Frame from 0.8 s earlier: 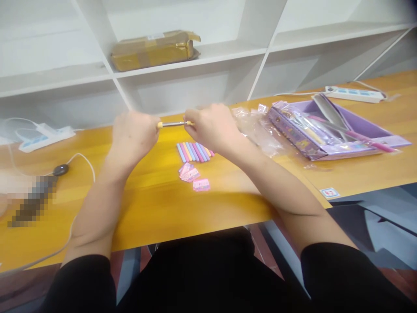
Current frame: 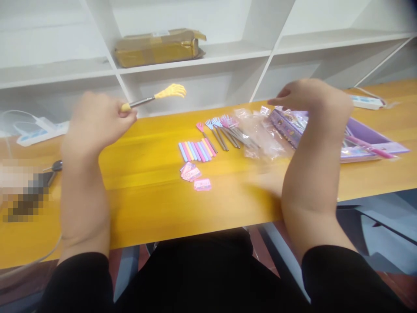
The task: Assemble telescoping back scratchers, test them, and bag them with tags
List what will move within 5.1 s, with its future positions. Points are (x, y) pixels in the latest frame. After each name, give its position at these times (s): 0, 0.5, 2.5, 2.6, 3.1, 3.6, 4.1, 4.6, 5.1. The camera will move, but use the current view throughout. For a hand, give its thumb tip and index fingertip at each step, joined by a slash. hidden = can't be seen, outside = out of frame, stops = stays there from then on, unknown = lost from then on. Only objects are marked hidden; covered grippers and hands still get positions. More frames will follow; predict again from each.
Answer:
yellow telescoping back scratcher: (137, 103) (146, 109) (154, 117) (155, 115) (170, 115) (178, 108) (188, 104) (200, 113) (242, 88)
long clear plastic bag: hidden hidden hidden (270, 125) (221, 110) (199, 92) (178, 130) (181, 136) (165, 121)
left hand: (131, 112)/(123, 126) (139, 117)/(130, 132) (146, 125)/(134, 132) (151, 122)/(144, 129) (170, 127)/(172, 132) (188, 129)/(189, 121) (191, 113)/(179, 126) (204, 137)/(182, 137) (179, 104)/(180, 122)
right hand: (269, 102)/(278, 103) (288, 120)/(296, 118) (278, 114)/(278, 114) (278, 106)/(278, 108) (220, 99)/(218, 101) (196, 94)/(210, 94) (189, 107)/(197, 115) (204, 73)/(198, 88) (258, 28)/(228, 67)

